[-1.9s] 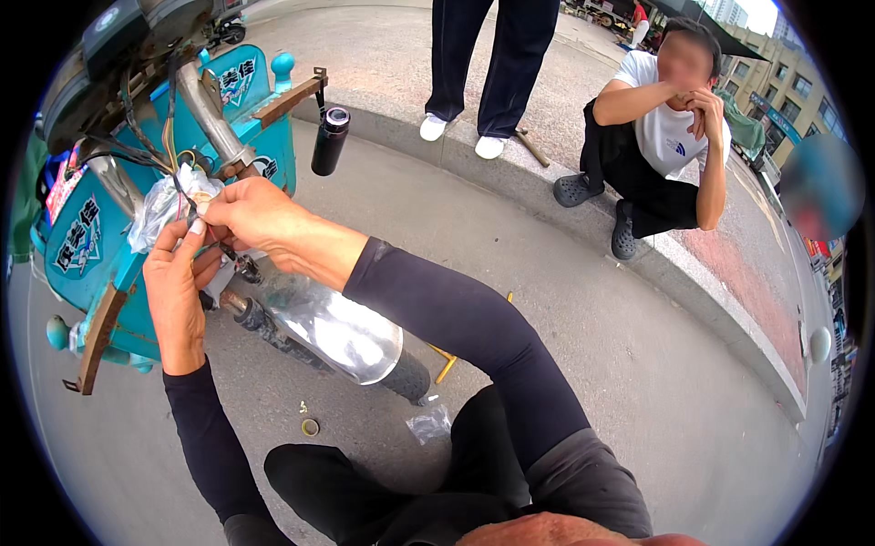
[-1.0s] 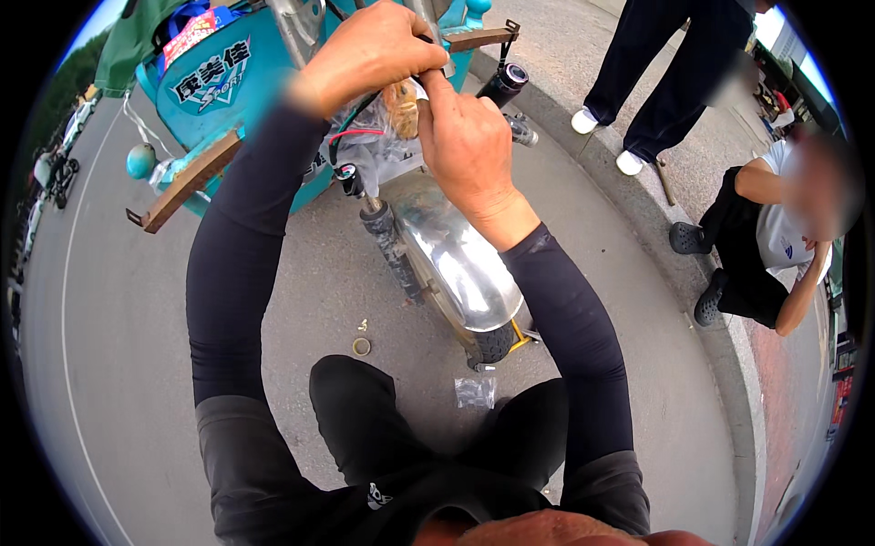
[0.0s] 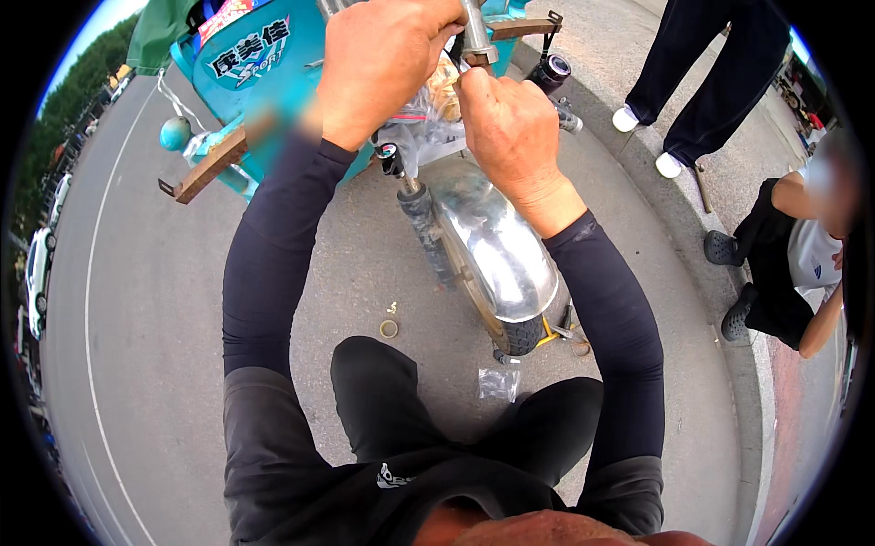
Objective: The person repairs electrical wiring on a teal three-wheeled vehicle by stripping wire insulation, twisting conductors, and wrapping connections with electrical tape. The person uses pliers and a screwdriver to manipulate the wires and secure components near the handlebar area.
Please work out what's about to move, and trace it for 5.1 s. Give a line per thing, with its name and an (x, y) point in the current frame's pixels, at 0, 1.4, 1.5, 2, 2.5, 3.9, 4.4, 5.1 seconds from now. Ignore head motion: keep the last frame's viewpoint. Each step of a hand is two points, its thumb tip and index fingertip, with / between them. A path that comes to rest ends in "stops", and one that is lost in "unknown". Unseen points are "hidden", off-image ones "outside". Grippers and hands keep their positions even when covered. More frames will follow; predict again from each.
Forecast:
scrap of black electrical tape: hidden hidden hidden (448, 58) hidden hidden (456, 70) (466, 98)
black cable with colored wire ends: hidden hidden hidden (443, 51) hidden hidden (457, 65) (447, 54)
left hand: (460, 30)/(461, 21) (482, 41)/(482, 31) (483, 32)/(483, 24) (452, 86)/(437, 54) (432, 95)/(452, 78) (435, 75)/(458, 59) outside (429, 134)/(447, 117)
right hand: (470, 87)/(473, 82) (476, 86)/(473, 75) (476, 85)/(474, 70) (467, 61)/(447, 76) (478, 84)/(486, 84) (483, 85)/(496, 90) (481, 95)/(473, 69) (484, 82)/(495, 69)

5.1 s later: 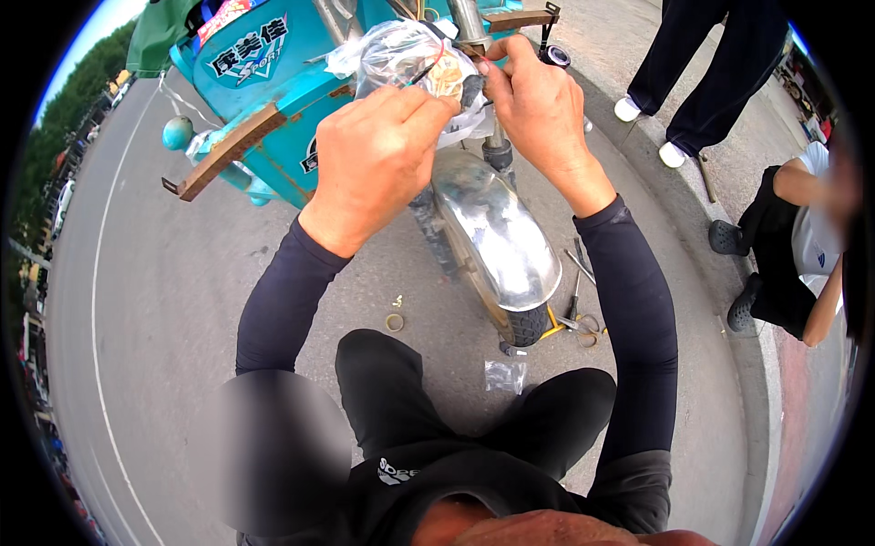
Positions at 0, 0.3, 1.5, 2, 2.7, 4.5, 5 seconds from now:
metal scissors: (581, 328) (581, 328) (581, 328) (581, 328) hidden (590, 298) (588, 315)
scrap of black electrical tape: (470, 90) (448, 219) (430, 321) stops
black cable with colored wire ends: (446, 45) (441, 48) (416, 35) (419, 35) (428, 36) hidden (419, 32)
left hand: (430, 120)/(446, 103) (428, 175)/(461, 150) (402, 68)/(396, 63) (437, 62)/(445, 84) (475, 51)/(470, 71) (529, 107)/(525, 119) (440, 122)/(434, 121)
right hand: (483, 71)/(493, 58) (489, 86)/(492, 75) (432, 66)/(441, 63) (472, 91)/(481, 92) (496, 95)/(498, 105) (609, 293)/(606, 281) (598, 323)/(600, 303)

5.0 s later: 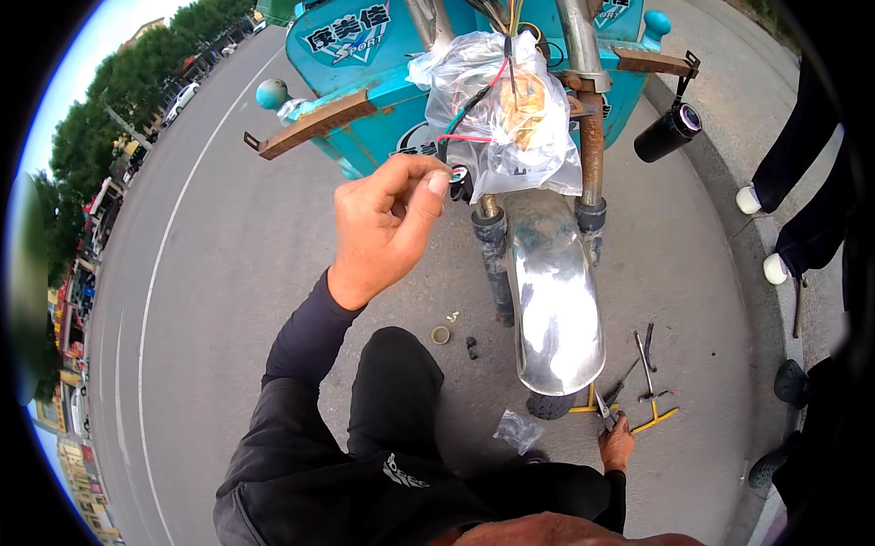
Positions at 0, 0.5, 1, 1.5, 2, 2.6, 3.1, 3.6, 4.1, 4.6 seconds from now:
metal scissors: (607, 416) (659, 443) (630, 318) (503, 198) (490, 199) (494, 206) (495, 206) (497, 202) (480, 204) (694, 242)
small black switch with red leads: (459, 183) (468, 191) (478, 199) (500, 197) (492, 200) (485, 203) (484, 201) (491, 199) (485, 201) (452, 191)
left hand: (438, 177)/(441, 171) (427, 144)/(426, 129) (380, 144)/(393, 134) (390, 160)/(406, 148) (381, 172)/(394, 161) (391, 174)/(404, 163) (394, 175)/(402, 167) (403, 175)/(417, 160) (378, 165)/(398, 162) (351, 148)/(374, 143)
right hand: (609, 431)/(621, 413) (637, 443)/(647, 428) (522, 315)/(567, 256) (464, 247)/(476, 165) (449, 245)/(453, 172) (457, 252)/(465, 192) (463, 247)/(466, 185) (466, 241)/(463, 185) (441, 245)/(443, 182) (599, 235)/(650, 181)

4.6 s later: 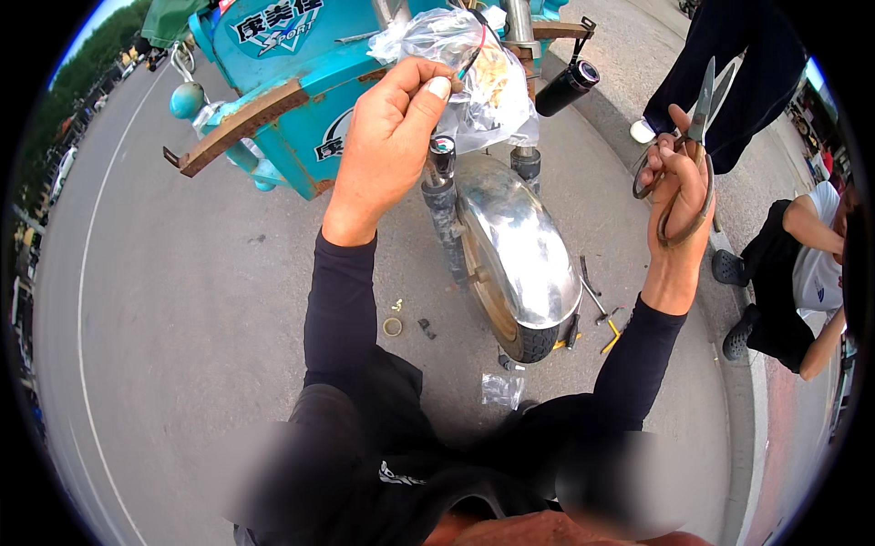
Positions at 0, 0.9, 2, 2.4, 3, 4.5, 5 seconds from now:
metal scissors: (690, 147) (537, 138) (534, 145) (529, 164) (524, 168) (580, 371) (580, 371)
small black switch with red leads: (442, 154) (503, 154) (497, 159) (496, 156) (489, 154) hidden hidden
left hand: (445, 83)/(458, 83) (511, 97)/(514, 89) (507, 119)/(502, 106) (499, 111)/(502, 107) (478, 110)/(487, 111) (499, 122)/(503, 110) (449, 89)/(455, 77)
right hand: (666, 144)/(664, 113) (554, 179)/(568, 115) (545, 180)/(553, 127) (524, 198)/(519, 138) (505, 206)/(485, 150) (583, 174)/(581, 138) (497, 86)/(488, 68)

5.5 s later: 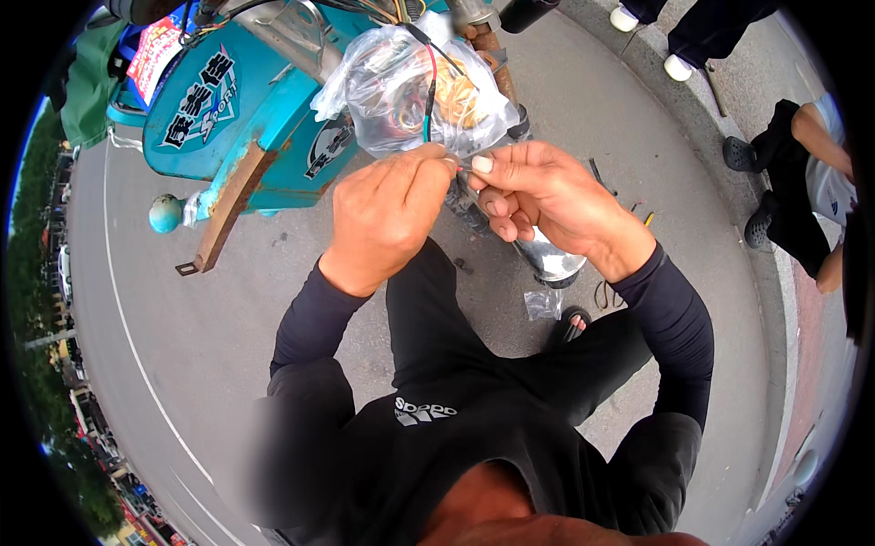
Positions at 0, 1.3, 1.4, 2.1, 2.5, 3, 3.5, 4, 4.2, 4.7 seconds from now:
small black switch with red leads: hidden (403, 174) hidden hidden hidden hidden (379, 324) (378, 305) (383, 301) (391, 296)
left hand: (442, 165)/(439, 162) (407, 159)/(412, 150) (405, 183)/(408, 173) (391, 249)/(372, 254) (373, 277)/(361, 268) (371, 261)/(360, 245) (362, 237)/(345, 230) (354, 207)/(351, 204) (363, 201)/(359, 199) (376, 196)/(369, 190)
right hand: (481, 156)/(483, 192) (457, 162)/(465, 153) (446, 184)/(467, 181) (443, 243)/(467, 212) (412, 224)/(436, 216) (408, 176)/(405, 142) (390, 198)/(387, 188) (380, 194)/(375, 184) (387, 192)/(379, 182) (393, 181)/(383, 179)

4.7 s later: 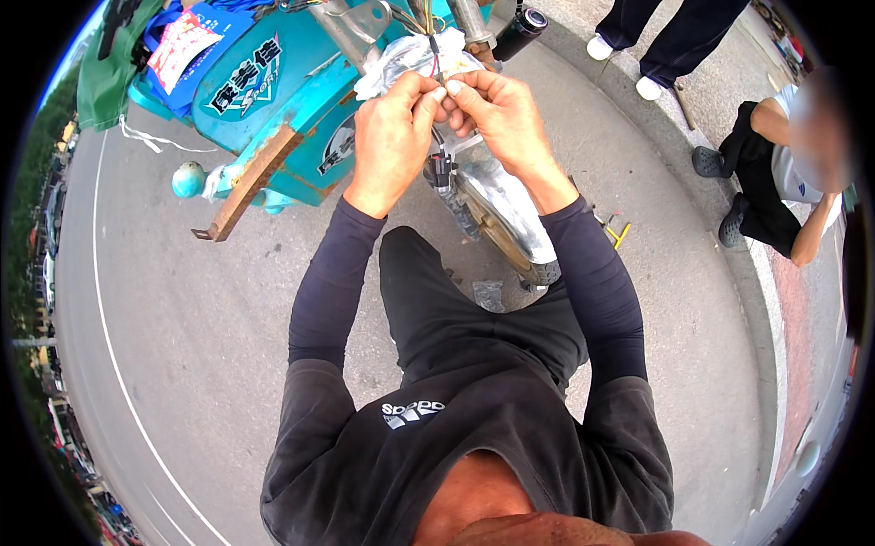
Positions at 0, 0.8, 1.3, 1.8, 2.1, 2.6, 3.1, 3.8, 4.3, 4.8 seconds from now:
small black switch with red leads: (439, 168) (445, 171) (446, 173) (449, 167) (441, 172) (435, 171) (438, 169) (433, 161) (425, 167) (423, 160)
left hand: (441, 92)/(435, 92) (434, 87)/(443, 74) (431, 82)/(439, 82) (429, 93)/(427, 90) (434, 104)/(426, 95) (434, 111)/(433, 94) (435, 99)/(435, 86) (436, 99)/(440, 88) (426, 109)/(433, 95) (428, 106)/(433, 92)
right hand: (453, 84)/(442, 91) (455, 89)/(449, 91) (452, 90)/(442, 98) (446, 99)/(452, 91) (437, 110)/(444, 102) (439, 98)/(435, 97) (446, 94)/(442, 99) (464, 105)/(461, 90) (455, 108)/(452, 99) (449, 103)/(451, 99)

